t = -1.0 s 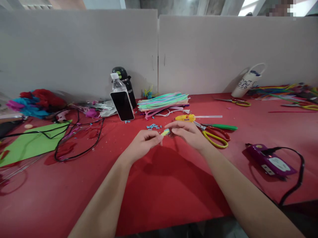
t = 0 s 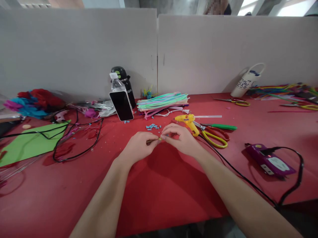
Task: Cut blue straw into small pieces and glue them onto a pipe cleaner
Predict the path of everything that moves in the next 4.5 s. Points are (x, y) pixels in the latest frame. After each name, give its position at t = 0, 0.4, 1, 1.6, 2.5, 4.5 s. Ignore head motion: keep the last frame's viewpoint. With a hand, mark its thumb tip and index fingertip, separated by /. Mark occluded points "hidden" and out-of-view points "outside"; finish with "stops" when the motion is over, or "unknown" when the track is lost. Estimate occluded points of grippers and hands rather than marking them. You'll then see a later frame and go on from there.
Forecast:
yellow pipe cleaner with blue straw pieces: (160, 138) (153, 132) (143, 116) (161, 126) (161, 134) (153, 138)
left hand: (158, 141)/(154, 149) (151, 135)/(149, 142) (143, 122)/(146, 124) (156, 132)/(159, 130) (157, 139)/(159, 144) (129, 106)/(109, 97)
right hand: (162, 137)/(161, 139) (182, 115)/(181, 123) (165, 135)/(170, 142) (164, 135)/(163, 128) (165, 134)/(163, 136) (153, 138)/(157, 145)

